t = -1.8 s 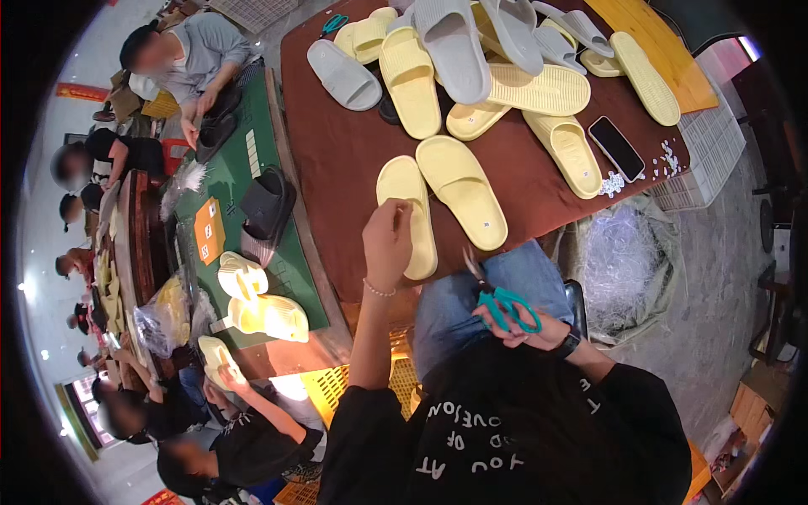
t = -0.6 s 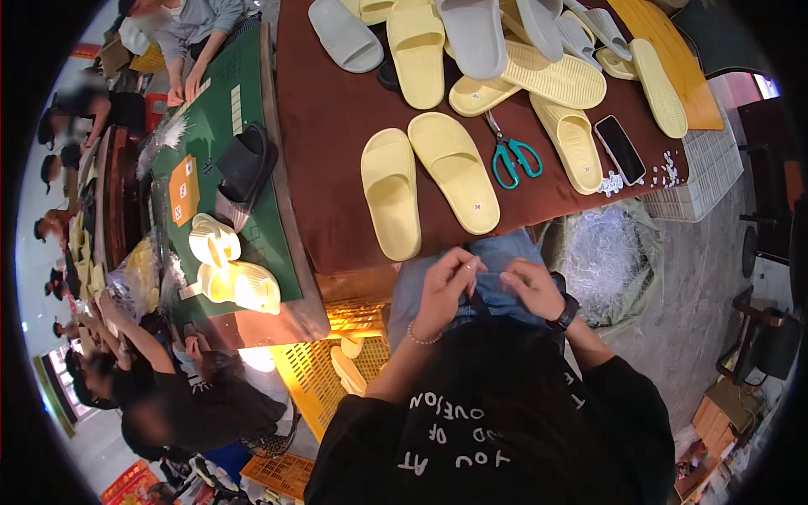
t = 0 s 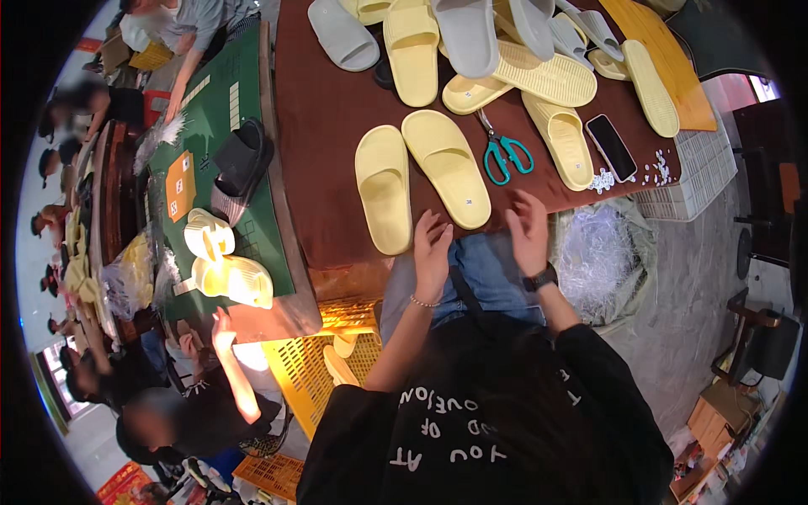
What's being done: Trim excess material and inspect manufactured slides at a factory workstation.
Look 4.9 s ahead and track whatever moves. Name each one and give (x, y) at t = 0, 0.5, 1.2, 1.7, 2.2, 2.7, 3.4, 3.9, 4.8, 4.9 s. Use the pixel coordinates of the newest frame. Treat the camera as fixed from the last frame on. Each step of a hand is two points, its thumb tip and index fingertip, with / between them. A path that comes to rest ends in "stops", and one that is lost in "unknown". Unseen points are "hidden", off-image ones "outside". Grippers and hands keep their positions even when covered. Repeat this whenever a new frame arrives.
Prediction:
yellow slide sandal: (446, 168) (442, 183) (434, 168) (423, 167) (436, 167) (446, 184) (439, 192) (421, 188) (461, 193) (463, 197)
left hand: (448, 229)/(432, 211) (436, 222)/(441, 214) (420, 249)/(423, 213) (418, 257)/(420, 217) (438, 269)/(422, 221) (433, 254)/(436, 218) (440, 255)/(437, 218) (403, 241)/(417, 219) (429, 257)/(431, 230) (430, 257)/(432, 230)
right hand: (510, 213)/(521, 192) (463, 242)/(472, 216) (632, 346)/(635, 303) (455, 271)/(452, 253) (455, 273)/(455, 257) (460, 275)/(459, 257) (462, 291)/(468, 259) (496, 270)/(500, 260) (601, 188)/(597, 190) (602, 192)/(598, 193)

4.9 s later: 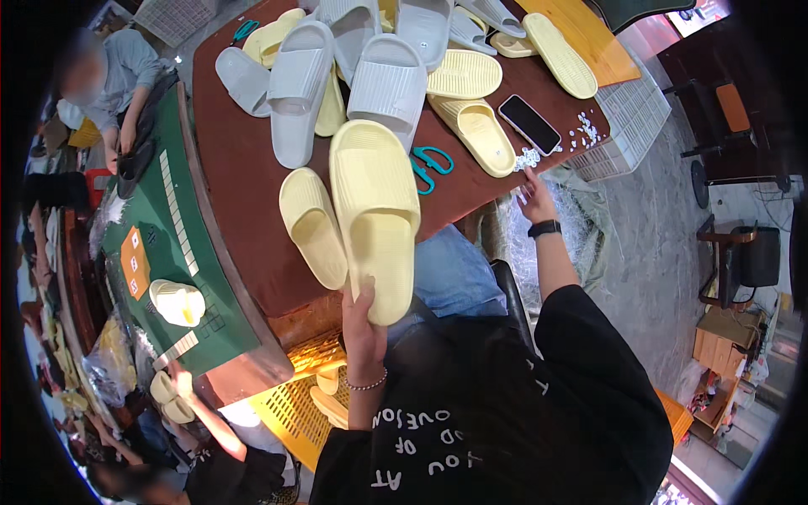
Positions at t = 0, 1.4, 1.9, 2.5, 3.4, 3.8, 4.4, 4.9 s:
teal-handled scissors: (428, 165) (428, 165) (424, 168) (442, 279) (344, 249) (424, 156) (447, 151) (447, 151)
yellow slide sandal: (312, 227) (299, 234) (197, 265) stops
yellow slide sandal: (375, 217) (289, 223) (189, 232) stops
grey slide sandal: (300, 91) (300, 91) (300, 91) (310, 128) (300, 206) (295, 224) stops
grey slide sandal: (388, 87) (388, 87) (388, 87) (374, 157) (357, 224) (337, 244) (337, 244) (352, 249)
left hand: (365, 282)/(363, 255) (312, 264)/(315, 254) (260, 244)/(250, 239) (344, 188)/(340, 191) (316, 243)/(314, 243) (403, 335)/(399, 337) (298, 260)/(292, 250) (330, 285)/(320, 285)
right hand: (532, 167)/(529, 170) (371, 235)/(366, 235) (428, 173)/(441, 150) (456, 283)/(421, 288) (354, 235)/(335, 254) (422, 179)/(428, 153) (567, 243)/(573, 241) (383, 281)/(381, 271)

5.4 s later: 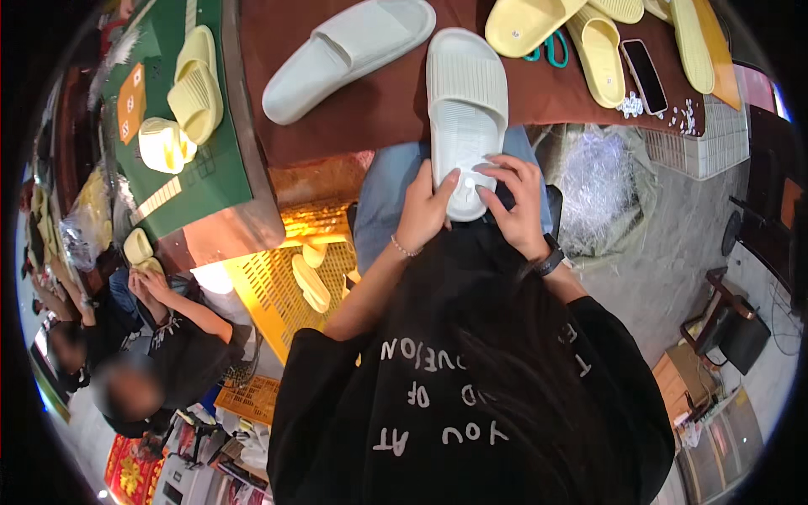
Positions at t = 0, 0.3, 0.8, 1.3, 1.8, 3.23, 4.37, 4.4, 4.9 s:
grey slide sandal: (467, 120) (469, 124) (468, 124) (469, 126) (468, 127) (470, 134) stops
left hand: (457, 173)/(451, 176) (460, 174)/(453, 177) (461, 174)/(454, 177) (460, 174)/(455, 175) (464, 184)/(454, 173) (458, 181)/(455, 160) (462, 185)/(458, 169) stops

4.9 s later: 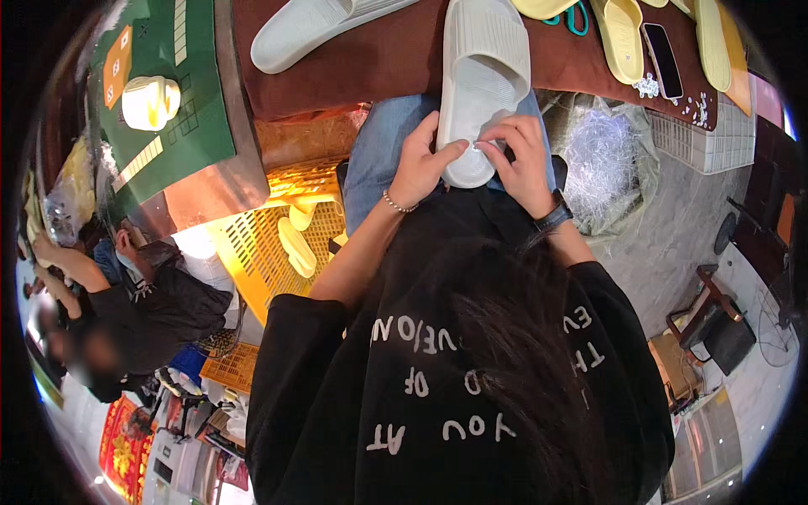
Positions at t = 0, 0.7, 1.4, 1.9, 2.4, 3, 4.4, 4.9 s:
grey slide sandal: (318, 23) (318, 23) (318, 23) (318, 23) (318, 23) (318, 23) (257, 68) (159, 106)
grey slide sandal: (485, 86) (485, 88) (488, 85) (489, 84) (484, 69) (480, 96) (268, 54) (173, 70)
left hand: (465, 144)/(461, 125) (467, 143)/(462, 127) (468, 142)/(463, 127) (468, 143)/(462, 130) (456, 139)/(453, 127) (428, 153)/(429, 137) (303, 101)/(294, 88) outside
right hand: (482, 147)/(488, 138) (484, 156)/(491, 141) (485, 154)/(492, 142) (483, 156)/(492, 146) (657, 102)/(648, 97) (588, 91)/(586, 82) (466, 85)/(473, 46) (606, 32)/(632, 28)

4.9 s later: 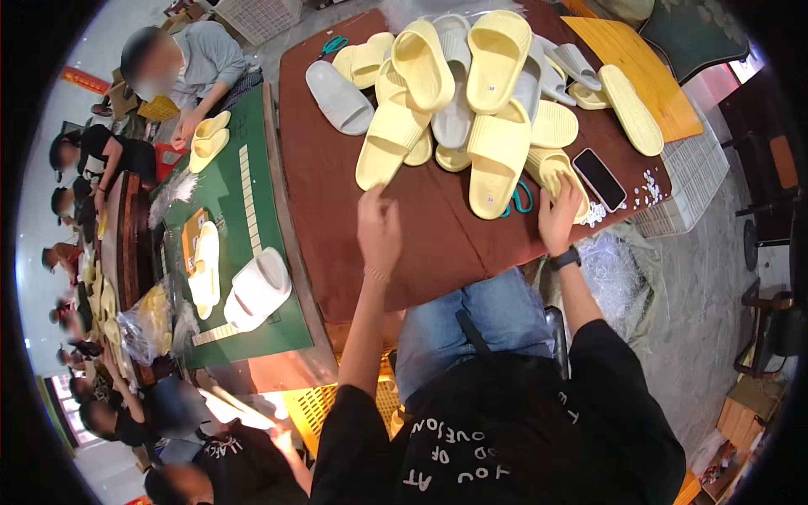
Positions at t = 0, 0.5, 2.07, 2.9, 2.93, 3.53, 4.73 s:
yellow slide sandal: (391, 141) (422, 196) (400, 265) (372, 266) (367, 270) (356, 297) (356, 297)
yellow slide sandal: (497, 158) (476, 207) (430, 216) (423, 215) (420, 215) (425, 287) (426, 284)
left hand: (395, 204)/(383, 185) (445, 243)/(437, 244) (500, 321)/(504, 327) (428, 295)/(422, 285) (422, 296)/(415, 285) (425, 297)/(450, 281) (423, 296)/(450, 279)
right hand: (546, 190)/(562, 173) (495, 199)/(508, 182) (491, 275)/(475, 281) (455, 245)/(473, 197) (452, 245)/(469, 196) (463, 332)/(462, 302) (462, 324)/(462, 313)

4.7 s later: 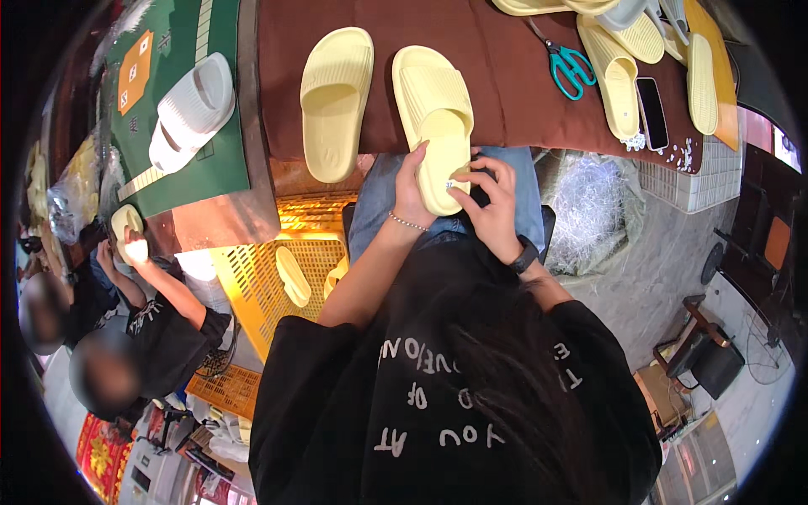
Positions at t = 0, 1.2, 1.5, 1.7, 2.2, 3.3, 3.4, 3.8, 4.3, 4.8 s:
yellow slide sandal: (434, 126) (452, 146) (449, 147) (435, 140) (444, 143) (435, 142) (433, 142) (393, 145) (376, 147) (359, 171)
left hand: (420, 141)/(457, 131) (453, 202)/(485, 152) (456, 212)/(480, 152) (446, 210)/(475, 149) (462, 218)/(485, 165) (446, 218)/(465, 152) (446, 220)/(468, 155) (442, 235)/(448, 157) (434, 243)/(448, 159) (431, 261)/(455, 156)
right hand: (456, 192)/(461, 178) (467, 224)/(485, 213) (469, 221)/(487, 214) (470, 228)/(486, 221) (472, 228)/(491, 215) (471, 225)/(488, 216) (473, 225)/(491, 213) (464, 226)/(482, 212) (461, 236)/(478, 218) (464, 233)/(484, 212)

